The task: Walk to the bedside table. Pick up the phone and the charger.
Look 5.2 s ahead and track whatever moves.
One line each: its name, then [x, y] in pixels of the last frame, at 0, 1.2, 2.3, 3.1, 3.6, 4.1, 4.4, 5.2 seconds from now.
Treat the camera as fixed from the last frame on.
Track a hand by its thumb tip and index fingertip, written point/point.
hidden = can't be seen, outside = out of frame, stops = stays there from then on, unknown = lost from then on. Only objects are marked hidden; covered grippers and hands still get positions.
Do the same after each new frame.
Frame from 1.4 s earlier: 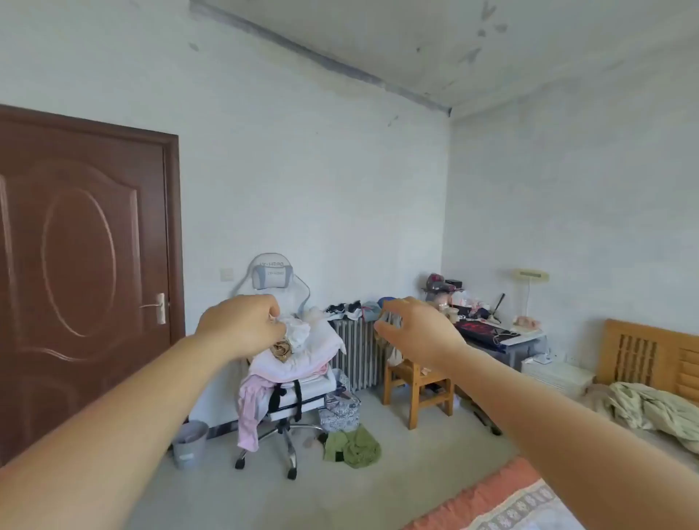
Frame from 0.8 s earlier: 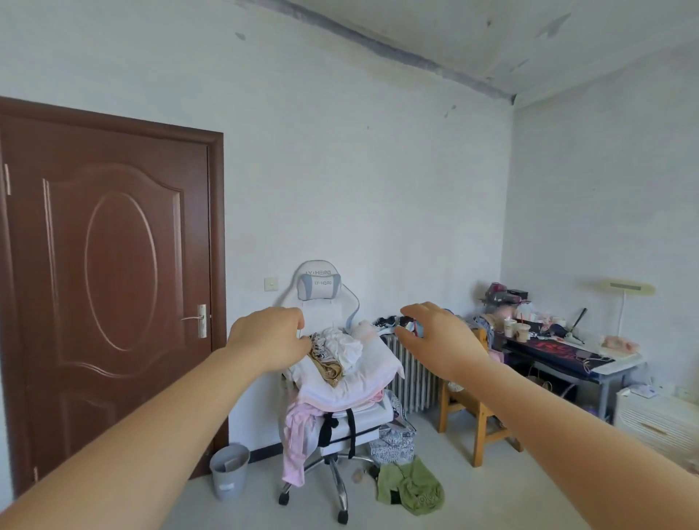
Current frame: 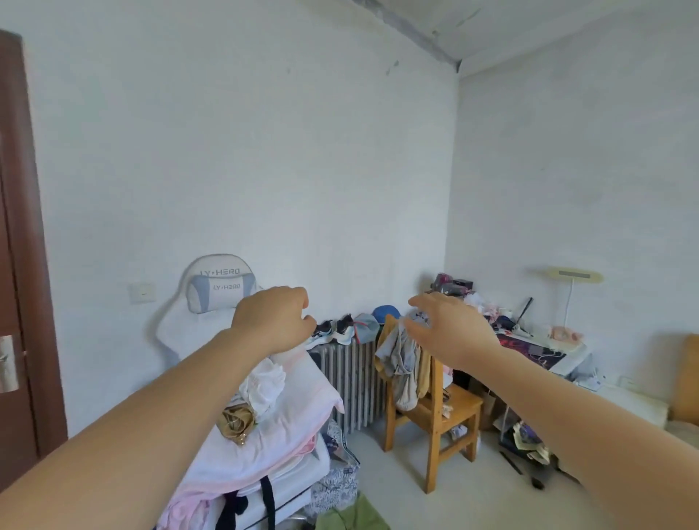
left hand: [309, 309]/[306, 297] [511, 294]/[509, 292] [574, 285]/[570, 283] [607, 300]/[603, 300] [591, 320]/[587, 320] [547, 328]/[543, 329] [532, 334]/[528, 335] [541, 347]/[526, 346]
right hand: [407, 312]/[409, 295] [560, 300]/[572, 294] [610, 288]/[620, 286] [643, 303]/[649, 301] [630, 325]/[633, 326] [587, 334]/[589, 336] [566, 338]/[567, 340] [549, 346]/[564, 349]

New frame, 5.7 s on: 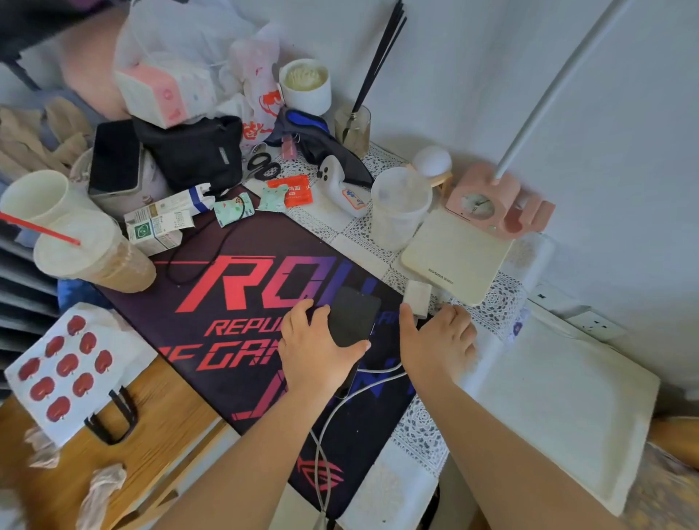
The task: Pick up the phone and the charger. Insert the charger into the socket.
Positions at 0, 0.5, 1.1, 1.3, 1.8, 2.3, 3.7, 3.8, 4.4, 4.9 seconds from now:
black smartphone: [346, 333] [349, 330] [348, 335] [349, 339] [396, 322] [577, 347] [550, 359] [552, 357] [558, 353] [554, 349]
white charger plug: [417, 298] [413, 299] [407, 296] [414, 300] [489, 312] outside [598, 371] [595, 372] [594, 372] [611, 347]
grey charging cable: [323, 432] [325, 428] [328, 425] [330, 428] [394, 436] [560, 457] [549, 447] [544, 449] [533, 448] [538, 429]
left hand: [365, 340]/[325, 306] [368, 338]/[329, 303] [365, 335]/[335, 299] [357, 335]/[355, 323] [403, 313]/[400, 302] [584, 337]/[582, 324] [556, 354]/[553, 344] [557, 353]/[558, 344] [563, 349]/[562, 341] [560, 342]/[556, 334]
right hand: [407, 304]/[451, 303] [401, 308]/[432, 304] [395, 304]/[422, 291] [403, 305]/[428, 293] [479, 323]/[504, 305] [696, 374]/outside [598, 374]/[611, 373] [595, 377]/[609, 375] [584, 369]/[605, 370] [601, 343]/[620, 344]

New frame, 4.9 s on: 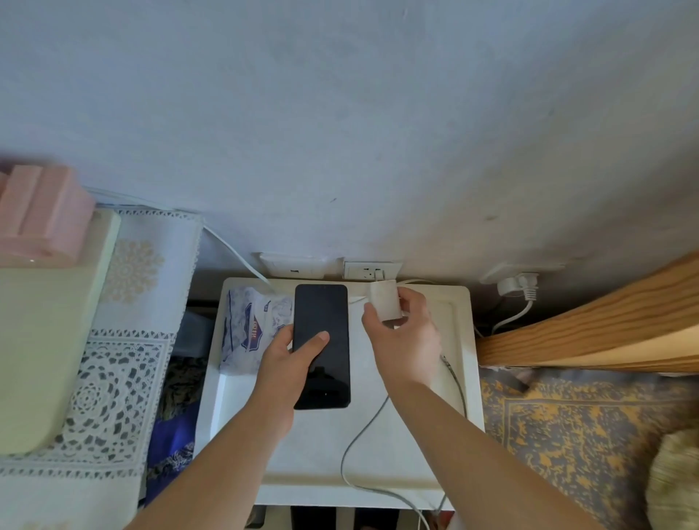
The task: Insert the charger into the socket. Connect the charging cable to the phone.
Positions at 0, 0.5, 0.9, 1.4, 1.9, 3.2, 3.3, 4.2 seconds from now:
black smartphone: [322, 346] [315, 347] [314, 345] [306, 341] [303, 341] [311, 335] [312, 334] [330, 329]
white charger plug: [384, 299] [372, 295] [373, 291] stops
grey charging cable: [346, 475] [338, 473] [340, 467] [332, 458] [332, 457] [332, 455] [333, 455] [353, 507]
left hand: [326, 331]/[321, 319] [320, 332]/[315, 320] [318, 329]/[314, 321] [310, 327]/[307, 318] [308, 327]/[306, 316] [317, 322]/[313, 311] [318, 323]/[315, 311] [333, 315]/[327, 309]
right hand: [369, 304]/[395, 287] [355, 296]/[381, 288] [356, 290]/[381, 287] [356, 284]/[380, 286] [357, 283]/[381, 282] [412, 311]/[418, 296] [418, 321]/[426, 304] [349, 429]/[352, 426]

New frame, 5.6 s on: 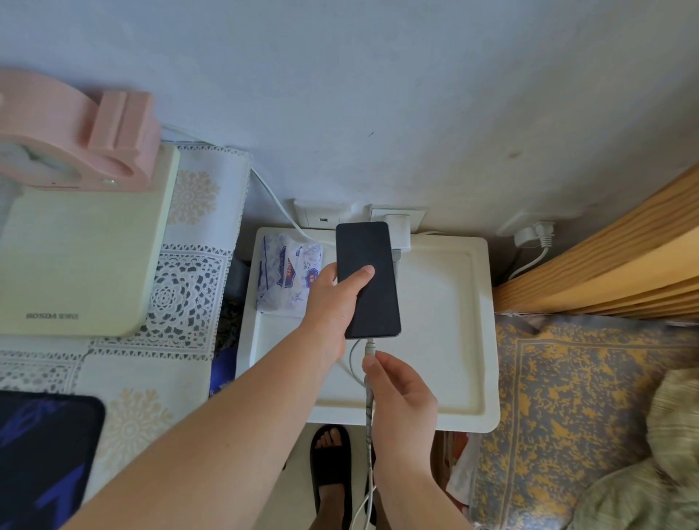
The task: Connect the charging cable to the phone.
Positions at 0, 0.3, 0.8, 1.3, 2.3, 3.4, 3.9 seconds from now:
black smartphone: [368, 280] [371, 283] [379, 282] [378, 290] [448, 318] [449, 299] [448, 297]
grey charging cable: [369, 432] [370, 434] [376, 432] [380, 410] [407, 434] [401, 426] [399, 427]
left hand: [372, 264]/[364, 262] [375, 268]/[368, 265] [385, 271]/[377, 265] [386, 278]/[379, 273] [420, 300]/[438, 309] [445, 316]/[443, 308] [444, 322]/[442, 302]
right hand: [370, 354]/[370, 352] [370, 356]/[369, 352] [374, 355]/[370, 354] [377, 361]/[376, 359] [443, 388]/[447, 385] [452, 358]/[451, 355] [450, 356]/[448, 354]

